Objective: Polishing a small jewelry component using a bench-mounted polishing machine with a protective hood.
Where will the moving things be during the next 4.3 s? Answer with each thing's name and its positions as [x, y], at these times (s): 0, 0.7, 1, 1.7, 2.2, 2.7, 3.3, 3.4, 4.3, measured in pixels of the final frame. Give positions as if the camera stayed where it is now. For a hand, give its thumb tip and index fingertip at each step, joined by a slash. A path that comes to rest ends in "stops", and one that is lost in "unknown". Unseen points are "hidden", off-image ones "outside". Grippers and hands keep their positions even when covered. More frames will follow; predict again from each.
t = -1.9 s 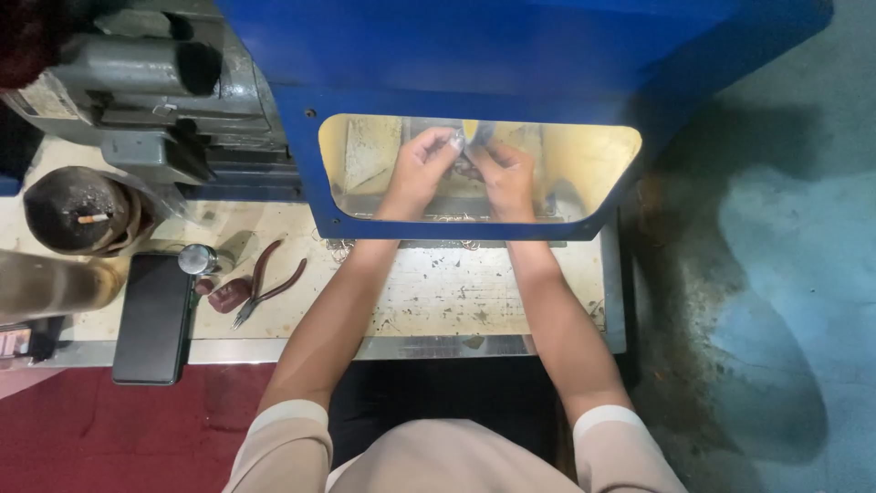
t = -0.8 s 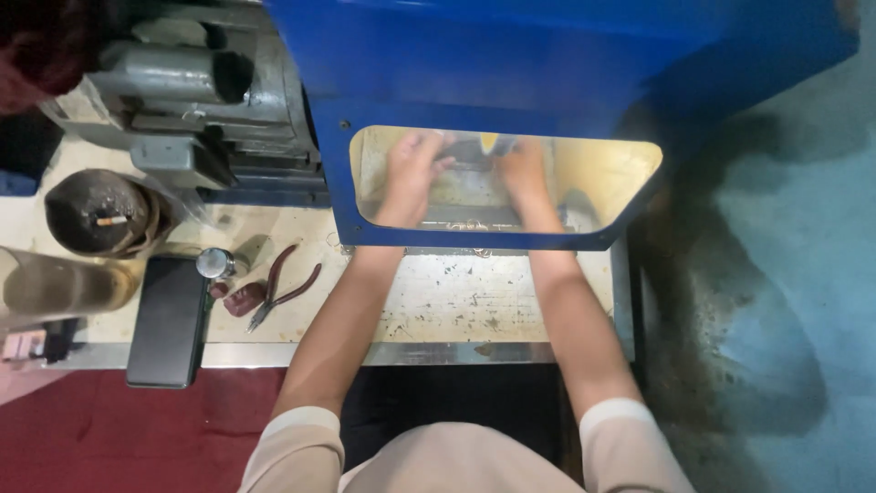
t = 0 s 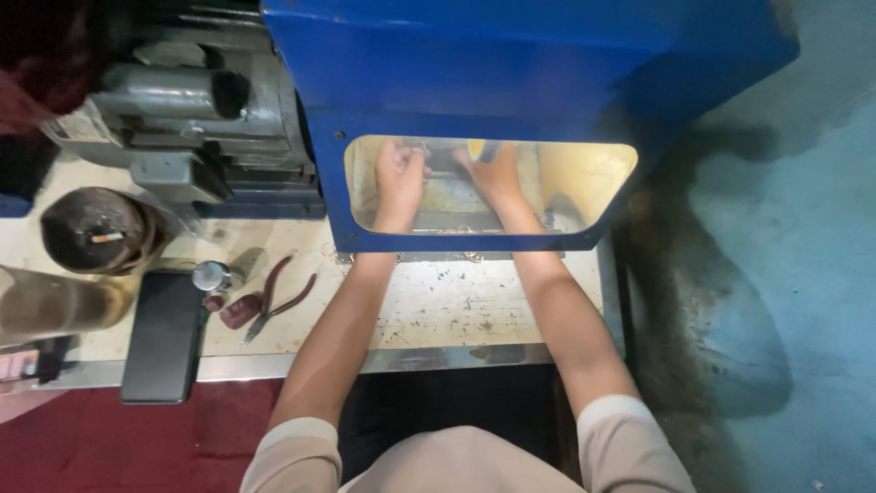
small silver ring: hidden [435, 146] [450, 161] [468, 162] stops
small gray-green polishing compound piece: hidden [467, 175] [460, 194] hidden hidden hidden hidden hidden hidden
left hand: [418, 152]/[409, 142] [434, 149]/[419, 138] [450, 161]/[444, 148] [473, 159]/[471, 151] [470, 164]/[470, 156] [481, 168]/[478, 160] [470, 163]/[469, 158] [470, 164]/[467, 157] [468, 165]/[474, 162]
right hand: [456, 151]/[487, 127] [461, 185]/[494, 149] [447, 191]/[457, 175] [473, 167]/[475, 178] [470, 168]/[471, 173] [476, 168]/[477, 174] stops

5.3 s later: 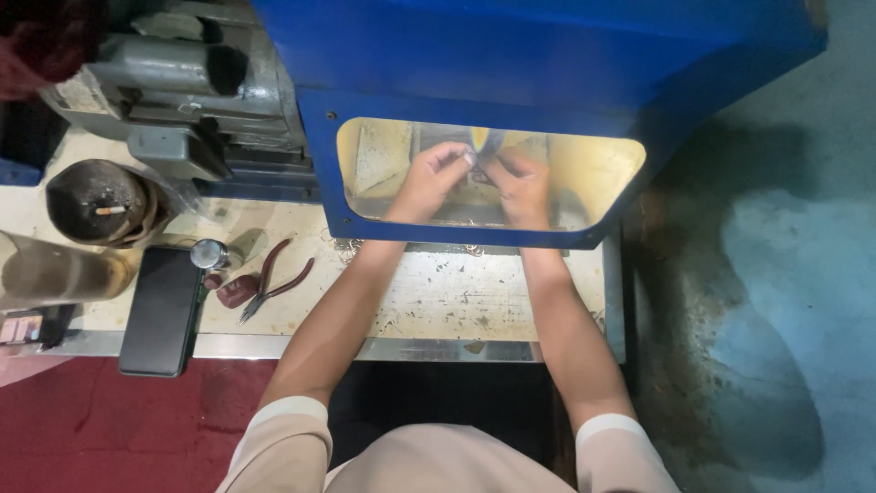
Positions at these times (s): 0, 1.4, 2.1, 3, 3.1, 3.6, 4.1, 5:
left hand: [474, 156]/[480, 152] [467, 173]/[473, 166] [468, 159]/[470, 149] [476, 178]/[472, 177] [477, 177]/[473, 175] [466, 160]/[470, 156] stops

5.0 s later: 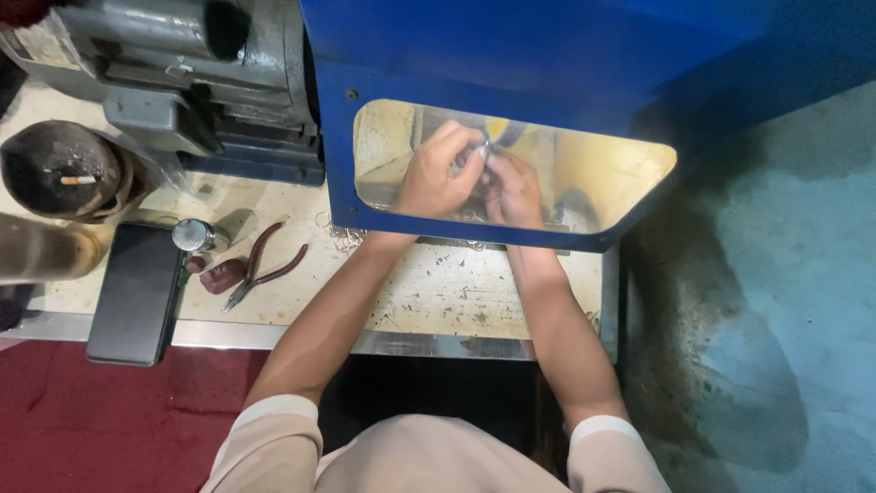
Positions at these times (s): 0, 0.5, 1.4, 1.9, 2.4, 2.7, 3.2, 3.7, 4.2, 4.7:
small silver ring: [486, 144] [484, 145] [493, 159] [480, 139] [485, 148] [488, 148] [483, 142] [496, 159] [496, 158] [484, 147]
left hand: [485, 151]/[488, 142] [482, 149]/[486, 142] [487, 162]/[488, 162] [481, 142]/[487, 138] [487, 144]/[488, 138] [486, 147]/[491, 145] [485, 141]/[486, 135] [485, 158]/[488, 154] [488, 158]/[498, 153] [478, 147]/[482, 141]

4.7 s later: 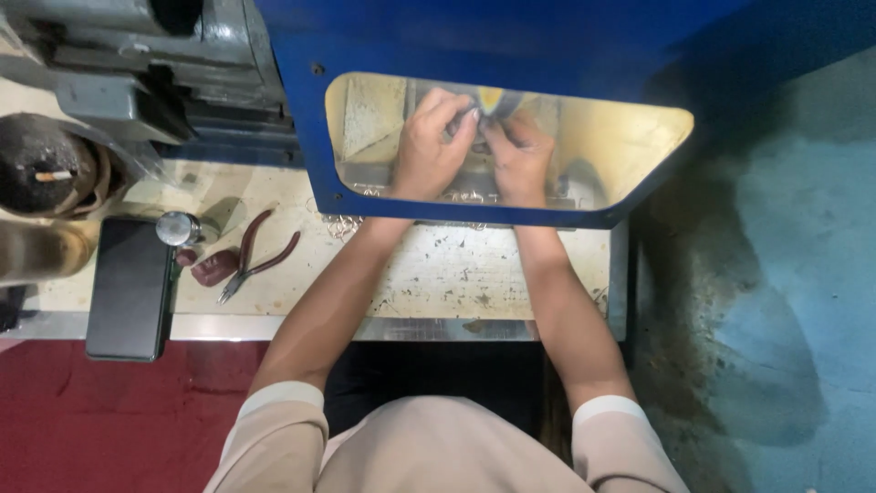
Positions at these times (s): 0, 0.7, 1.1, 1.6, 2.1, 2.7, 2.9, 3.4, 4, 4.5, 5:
left hand: [473, 114]/[476, 108] [486, 114]/[490, 104] [483, 122]/[493, 115] [480, 130]/[481, 108] [480, 131]/[491, 117] [475, 112]/[479, 104] [474, 111]/[478, 100] [479, 117]/[485, 109] [480, 118]/[490, 117] [474, 120]/[479, 115] [473, 120]/[474, 110]
right hand: [483, 117]/[480, 119] [490, 122]/[486, 128] [489, 120]/[482, 125] [491, 130]/[491, 129] [494, 134]/[496, 127] [484, 118]/[479, 123] [481, 118]/[476, 129] [495, 118]/[488, 129] [491, 115]/[484, 131] [481, 139]/[485, 135] [474, 125]/[480, 121]

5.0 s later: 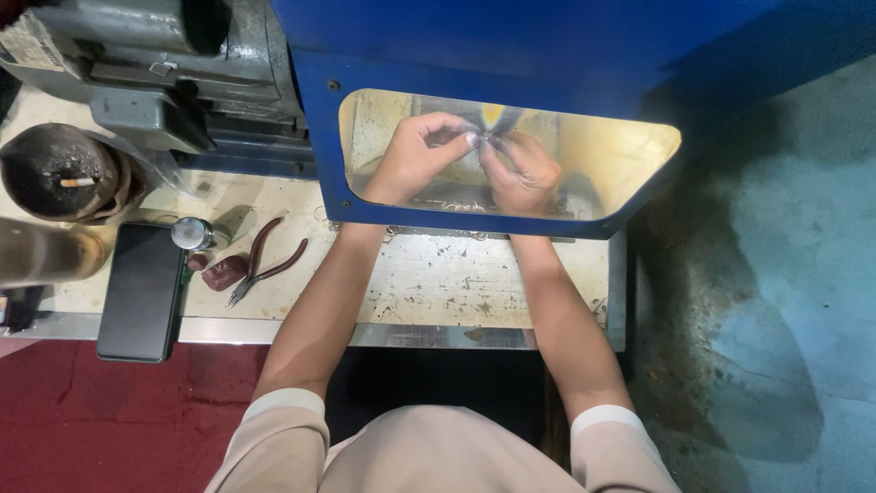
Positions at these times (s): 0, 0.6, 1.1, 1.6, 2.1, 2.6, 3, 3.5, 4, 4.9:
small silver ring: [482, 138] [478, 132] [486, 135] [484, 132] [487, 135] [485, 135] [492, 141] [501, 148] [486, 137] [485, 131]
left hand: [477, 136]/[478, 126] [473, 128]/[475, 123] [485, 136]/[487, 130] [479, 131]/[484, 127] [487, 135]/[493, 130] [484, 136]/[492, 134] [480, 140]/[484, 129] [489, 153]/[497, 143] [485, 137]/[486, 132] [483, 124]/[486, 119]
right hand: [478, 140]/[484, 137] [474, 137]/[476, 132] [482, 141]/[477, 144] [485, 135]/[483, 139] [489, 140]/[486, 141] [489, 135]/[485, 139] [494, 144]/[495, 145] [497, 148]/[503, 138] [492, 138]/[484, 144] [492, 132]/[488, 138]

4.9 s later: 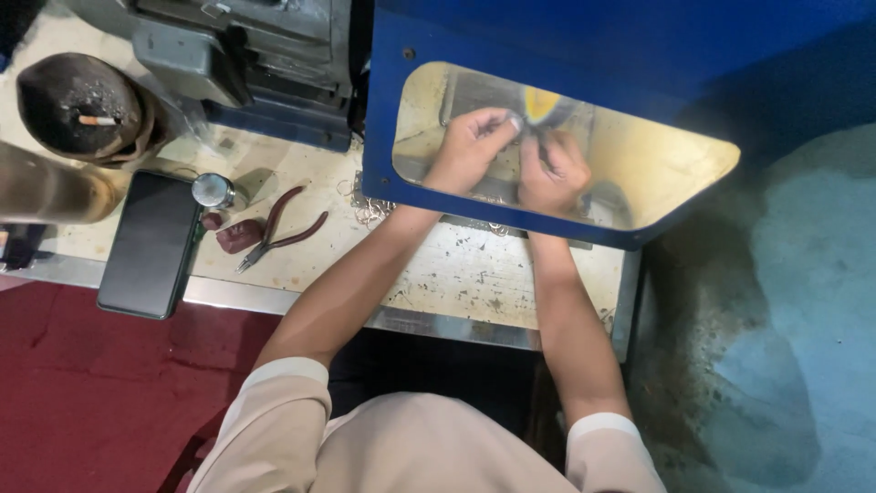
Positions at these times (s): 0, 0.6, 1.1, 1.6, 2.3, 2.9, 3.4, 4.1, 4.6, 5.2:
small gray-green polishing compound piece: hidden hidden hidden hidden hidden hidden [495, 141] [519, 143] hidden hidden
left hand: [523, 118]/[526, 114] [515, 133]/[525, 129] [520, 130]/[525, 125] [516, 123]/[522, 117] [362, 265]/[368, 248] [349, 259]/[352, 247] [421, 238]/[420, 224] [465, 200]/[471, 201] [508, 117]/[515, 112] [515, 129]/[525, 119]
right hand: [532, 128]/[527, 133] [527, 139]/[526, 142] [526, 131]/[522, 146] [520, 125]/[518, 145] [438, 197]/[444, 188] [451, 204]/[451, 185] [494, 144]/[524, 112] [511, 153]/[531, 118] [517, 146]/[521, 132] [519, 147]/[521, 150]

